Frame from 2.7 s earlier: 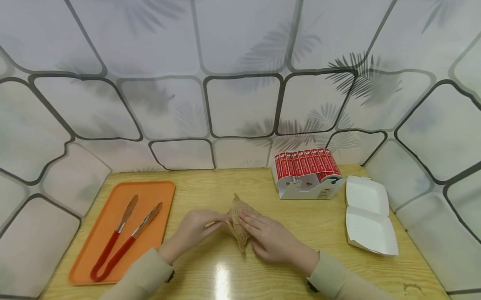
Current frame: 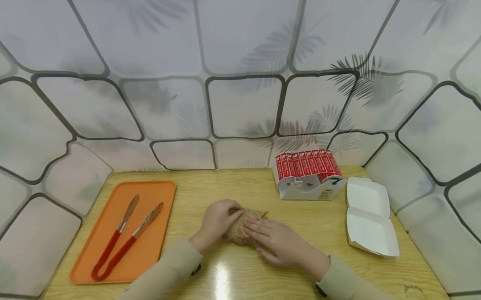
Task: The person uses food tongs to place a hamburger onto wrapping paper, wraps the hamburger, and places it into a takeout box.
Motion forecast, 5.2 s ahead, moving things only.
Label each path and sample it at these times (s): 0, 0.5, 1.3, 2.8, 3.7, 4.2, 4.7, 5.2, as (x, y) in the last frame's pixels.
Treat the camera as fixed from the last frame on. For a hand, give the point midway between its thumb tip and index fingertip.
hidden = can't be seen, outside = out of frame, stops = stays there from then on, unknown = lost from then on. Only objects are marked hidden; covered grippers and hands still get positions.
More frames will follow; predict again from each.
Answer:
red sticker label: (280, 167) (280, 167) (280, 167) (281, 159) (283, 156) (286, 154) (289, 153) (285, 153)
left hand: (243, 211) (244, 219) (245, 237) unknown
right hand: (251, 239) (252, 239) (255, 234) (274, 155) (281, 154) (284, 151) (286, 148) (283, 147)

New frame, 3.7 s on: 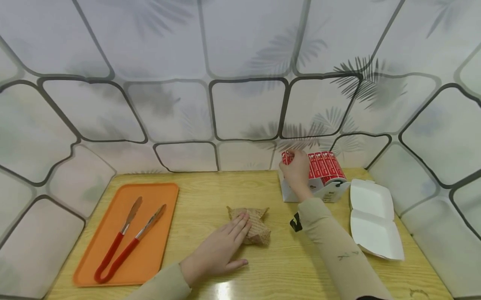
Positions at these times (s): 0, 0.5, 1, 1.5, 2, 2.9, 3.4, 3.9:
red sticker label: (286, 158) (288, 156) (292, 155) (288, 155) (263, 164) (239, 209) stops
right hand: (284, 156) (287, 153) (289, 150) (286, 149) (262, 163) (233, 205) stops

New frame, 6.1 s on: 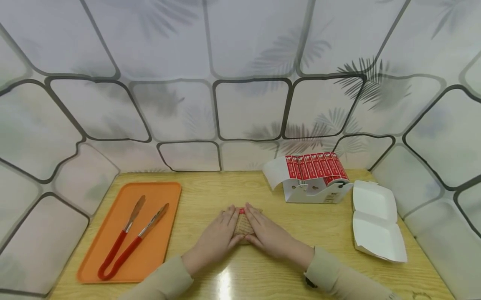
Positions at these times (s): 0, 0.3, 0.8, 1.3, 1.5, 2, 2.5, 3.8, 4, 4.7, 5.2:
left hand: (241, 222) (238, 222) (240, 224) (245, 236) stops
right hand: (245, 221) (245, 221) (245, 221) (245, 220) (252, 216) (285, 199) (334, 187) (414, 215) (411, 221) (400, 235) (406, 234)

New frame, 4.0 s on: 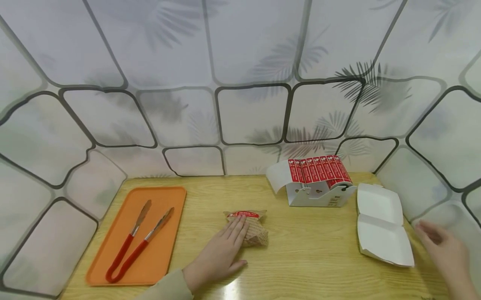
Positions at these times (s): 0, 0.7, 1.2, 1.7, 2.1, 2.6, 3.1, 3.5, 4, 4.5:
white clamshell takeout box: (382, 224) (382, 224) (384, 224) (395, 210) (386, 196) (354, 191) (321, 192) (296, 202) (281, 217) (279, 224)
right hand: (418, 224) (407, 238) (413, 237) (418, 223) (414, 207) (377, 200) (346, 198) (320, 205) (303, 219) (300, 228)

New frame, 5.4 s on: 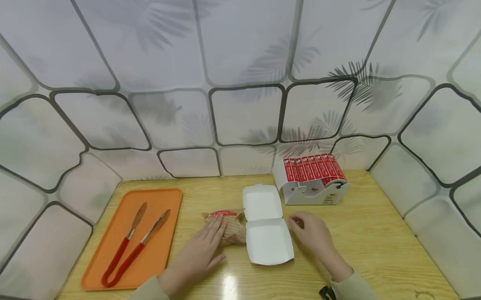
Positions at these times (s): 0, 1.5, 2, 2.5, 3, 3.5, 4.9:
hamburger wrapped in brown paper: (227, 228) (225, 229) (224, 228) (230, 225) (251, 227) (270, 232) (268, 240)
red sticker label: (222, 213) (224, 214) (224, 213) (232, 210) (253, 212) (270, 218) (267, 224)
left hand: (226, 238) (219, 226) (218, 226) (224, 223) (245, 225) (260, 230) (259, 234)
right hand: (286, 220) (235, 228) (233, 226) (240, 225) (261, 225) (277, 233) (274, 236)

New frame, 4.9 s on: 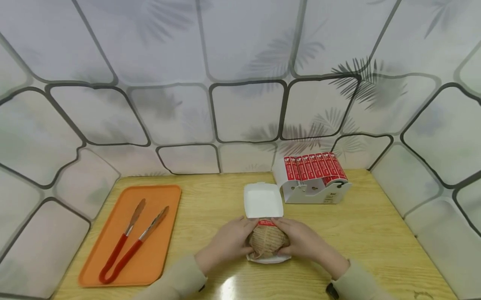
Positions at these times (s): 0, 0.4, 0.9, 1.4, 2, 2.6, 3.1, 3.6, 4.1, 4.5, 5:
hamburger wrapped in brown paper: (268, 238) (262, 238) (262, 238) (261, 238) (261, 237) (260, 237) (261, 237) (261, 237) (261, 237) (259, 238) (254, 237)
white clamshell takeout box: (265, 222) (262, 221) (260, 219) (260, 219) (260, 219) (260, 219) (260, 219) (259, 218) (259, 219) (257, 218) (253, 215)
red sticker label: (266, 223) (262, 222) (260, 222) (260, 222) (260, 221) (262, 222) (263, 222) (263, 222) (263, 222) (261, 222) (256, 221)
left hand: (258, 232) (252, 235) (252, 237) (253, 236) (252, 235) (244, 226) (235, 209) (237, 206) (240, 205) (238, 206) (232, 201)
right hand: (274, 234) (268, 235) (269, 235) (265, 235) (265, 234) (271, 229) (280, 212) (276, 208) (275, 205) (274, 205) (270, 201)

